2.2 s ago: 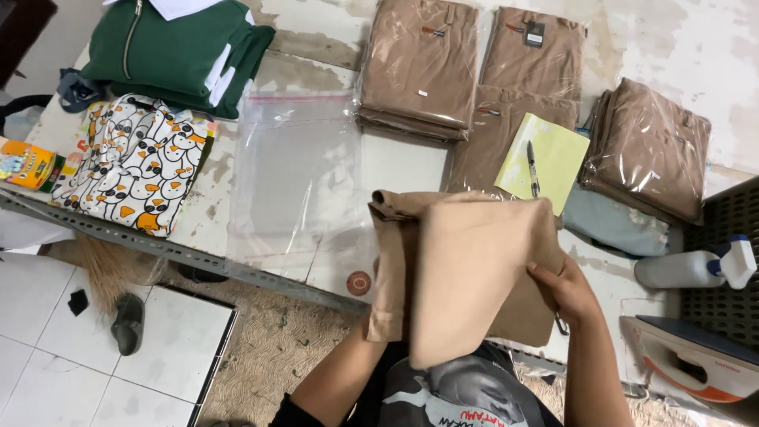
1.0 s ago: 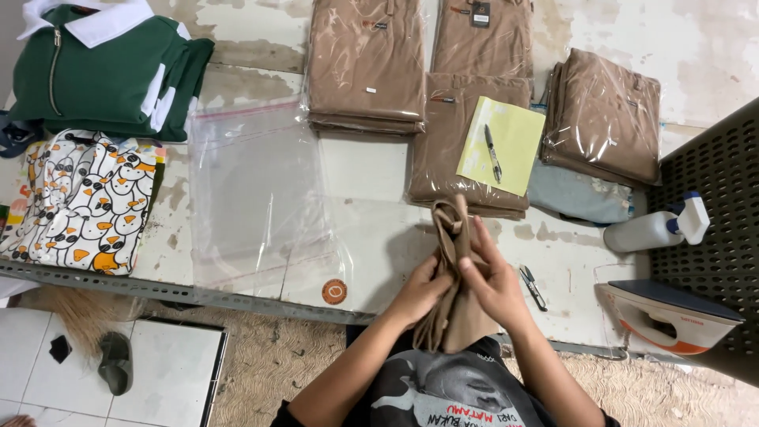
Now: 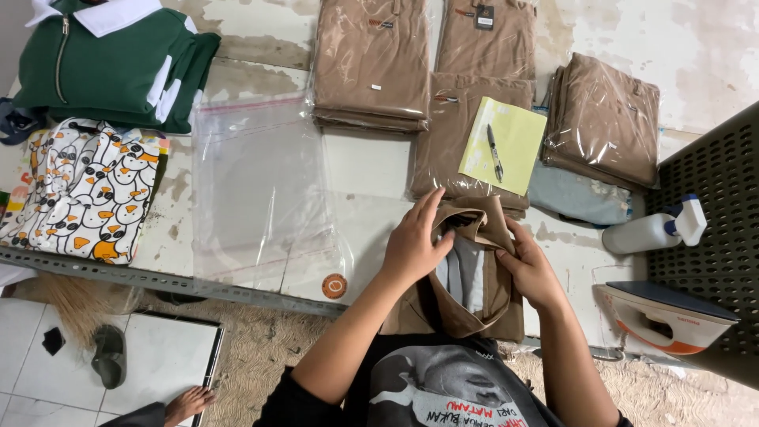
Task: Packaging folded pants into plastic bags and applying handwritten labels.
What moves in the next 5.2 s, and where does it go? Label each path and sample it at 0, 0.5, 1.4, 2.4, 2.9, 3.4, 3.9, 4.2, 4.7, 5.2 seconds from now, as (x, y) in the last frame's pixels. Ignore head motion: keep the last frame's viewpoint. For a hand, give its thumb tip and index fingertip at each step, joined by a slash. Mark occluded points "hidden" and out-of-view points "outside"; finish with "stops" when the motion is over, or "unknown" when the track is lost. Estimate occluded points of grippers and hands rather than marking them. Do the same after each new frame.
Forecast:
tan pants with a small logo patch: (460, 270) (469, 271) (467, 275) (459, 274) (456, 271) (445, 276) (440, 270) (443, 271) (433, 273) (432, 271)
left hand: (450, 236)/(443, 187) (462, 221)/(467, 212) (463, 228)/(469, 220) (440, 229)/(443, 212) (417, 260)/(426, 250) (465, 250)/(428, 239) (410, 252)/(413, 231) (398, 257)/(414, 239) (414, 261)/(403, 243) (405, 250)/(411, 231)
right hand: (501, 250)/(501, 213) (496, 235)/(501, 205) (479, 241)/(499, 207) (473, 247)/(482, 199) (479, 236)/(490, 206) (449, 251)/(463, 211) (470, 231)/(466, 207) (468, 232)/(463, 209) (454, 238)/(448, 216) (459, 235)/(457, 216)

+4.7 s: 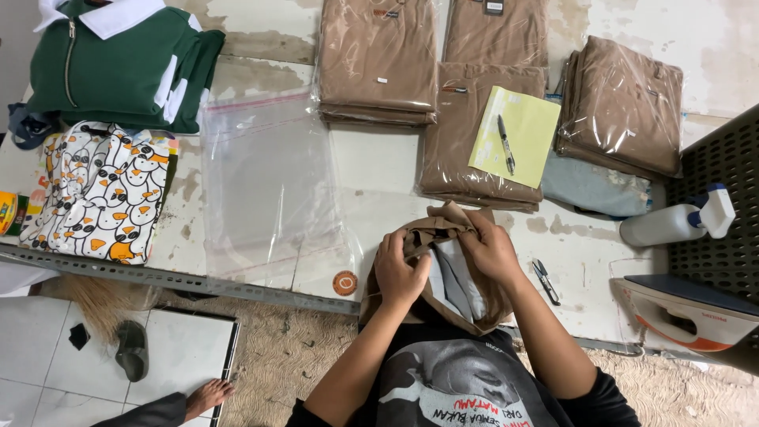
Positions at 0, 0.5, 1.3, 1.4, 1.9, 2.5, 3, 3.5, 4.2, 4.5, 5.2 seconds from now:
tan pants with a small logo patch: (441, 268) (441, 266) (441, 273) (439, 273) (436, 272) (441, 273) (442, 271) (441, 271) (442, 272) (447, 267) (493, 266)
left hand: (422, 256)/(411, 238) (412, 245)/(419, 226) (403, 239)/(410, 241) (406, 238)/(412, 240) (412, 240)/(402, 228) (409, 240)/(409, 217) (408, 243)/(416, 221) (411, 240)/(417, 222) (428, 239)/(419, 216) (397, 232)/(388, 218) (364, 263)/(338, 233)
right hand: (462, 233)/(457, 210) (468, 229)/(466, 210) (422, 258)/(427, 222) (429, 249)/(429, 222) (430, 236)/(422, 222) (433, 237)/(426, 221) (432, 241)/(428, 219) (436, 235)/(430, 221) (439, 227)/(433, 214) (456, 252)/(482, 209) (631, 257)/(644, 251)

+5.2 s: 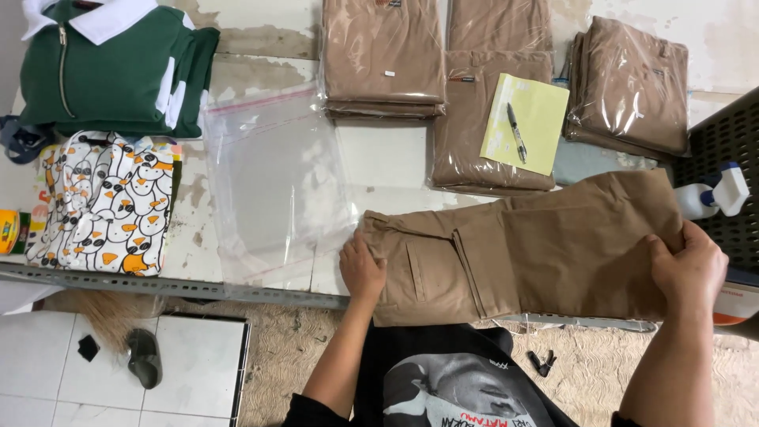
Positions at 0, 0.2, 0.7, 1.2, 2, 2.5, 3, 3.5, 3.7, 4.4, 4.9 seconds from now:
tan pants with a small logo patch: (516, 255) (514, 260) (489, 259) (435, 263) (445, 261) (442, 254) (439, 254) (382, 289) (380, 279) (391, 245) (500, 287)
left hand: (384, 259)/(356, 230) (389, 251)/(398, 216) (391, 258)/(391, 237) (391, 240)/(379, 240) (412, 212)/(405, 213) (407, 237)/(408, 211) (395, 267)/(386, 261) (369, 244)/(381, 254) (350, 235)/(372, 243) (279, 199)/(317, 186) (417, 325)/(437, 276)
right hand: (654, 238)/(665, 232) (653, 242)/(662, 249) (595, 256)/(607, 260) (452, 253)/(462, 235) (478, 208)/(480, 208) (483, 252)/(493, 227) (489, 246)/(510, 243) (384, 379)/(363, 342) (379, 374)/(349, 350) (432, 244)/(438, 232) (572, 294)/(558, 286)

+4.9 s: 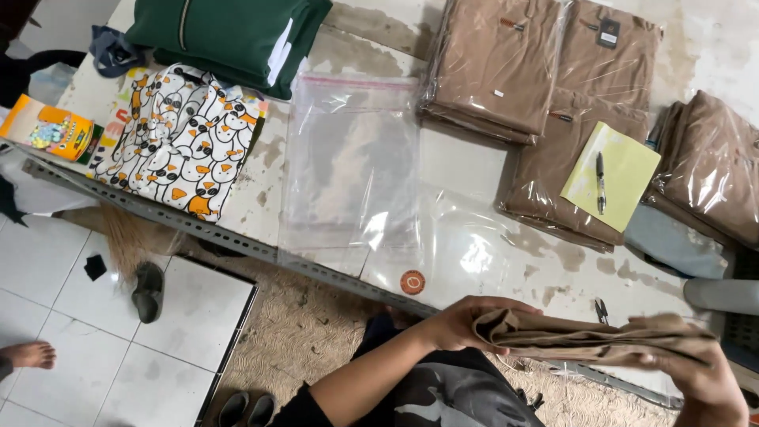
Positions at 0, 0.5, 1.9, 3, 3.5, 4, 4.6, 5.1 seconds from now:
tan pants with a small logo patch: (587, 338) (602, 382) (526, 315) (531, 316) stops
single clear plastic bag: (445, 243) (445, 243) (405, 223) (411, 183) (246, 217) (359, 212) (405, 217) (375, 221)
left hand: (507, 355)/(536, 313) (389, 286)/(395, 253) (440, 263)/(441, 255) (325, 215)/(322, 194) (254, 292)/(261, 279) (406, 253)/(371, 240) (434, 277)/(428, 289) (413, 258)/(404, 249)
right hand: (648, 363)/(634, 351) (663, 424)/(658, 424) (488, 283)/(485, 267) (487, 272)/(496, 264) stops

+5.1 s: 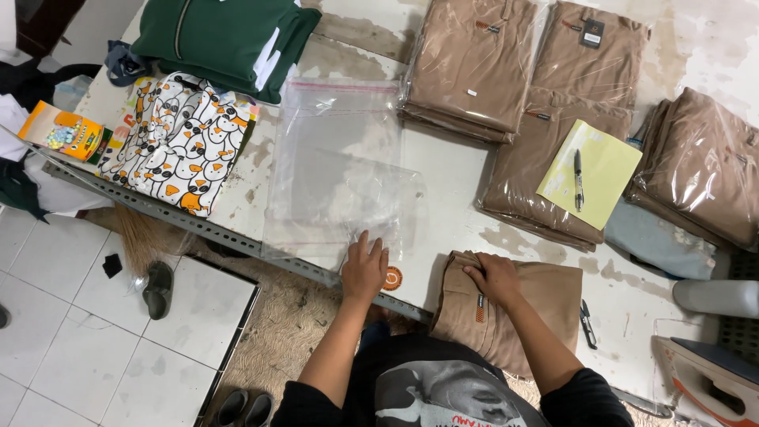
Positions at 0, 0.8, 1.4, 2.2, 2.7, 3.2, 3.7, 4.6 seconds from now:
tan pants with a small logo patch: (510, 311) (500, 301) (498, 297) (502, 289) (497, 276) (500, 270) (473, 268) (473, 268)
single clear plastic bag: (350, 213) (378, 219) (385, 219) (367, 228) (389, 213) (382, 216) (380, 214) (376, 207)
left hand: (385, 250)/(379, 242) (419, 252)/(417, 256) (438, 275)/(431, 254) (434, 299)/(440, 268) (420, 298)/(406, 273) (405, 297)/(403, 302) (397, 291)/(399, 298) (380, 262)/(380, 254)
right hand: (465, 268)/(472, 260) (435, 285)/(426, 256) (447, 268)/(452, 251) (479, 245)/(485, 234) (479, 238)/(499, 216) (448, 313)/(444, 297) (427, 287)/(422, 280) (427, 306)/(413, 269)

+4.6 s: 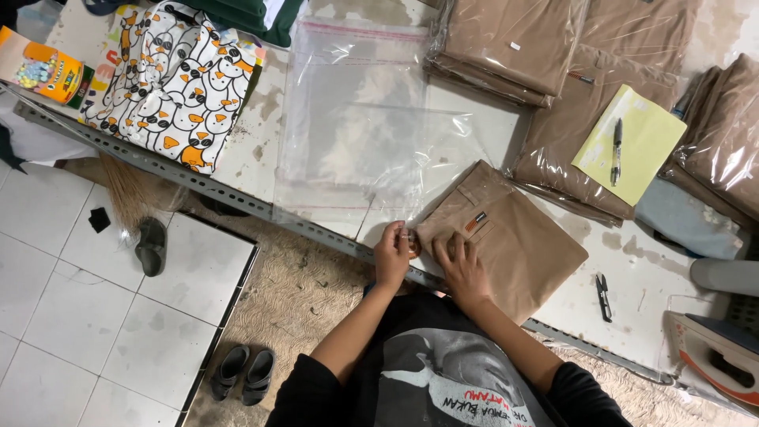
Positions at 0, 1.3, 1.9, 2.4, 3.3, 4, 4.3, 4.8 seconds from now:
tan pants with a small logo patch: (500, 241) (492, 237) (490, 233) (485, 229) (464, 226) (444, 213) (416, 217) (406, 225)
single clear plastic bag: (401, 172) (397, 161) (403, 159) (401, 154) (390, 156) (414, 145) (415, 158) (423, 158)
left hand: (403, 231)/(402, 223) (398, 218)/(397, 217) (400, 217)/(399, 218) (402, 225)/(400, 235) (386, 210)/(378, 220) (417, 195)/(397, 175) (383, 204)/(385, 181) (370, 234)/(369, 212)
right hand: (448, 277)/(437, 240) (467, 253)/(451, 214) (448, 253)/(423, 218) (432, 244)/(413, 214) (458, 271)/(480, 238) (409, 248)/(405, 218) (483, 191)/(502, 182) (456, 236)/(444, 253)

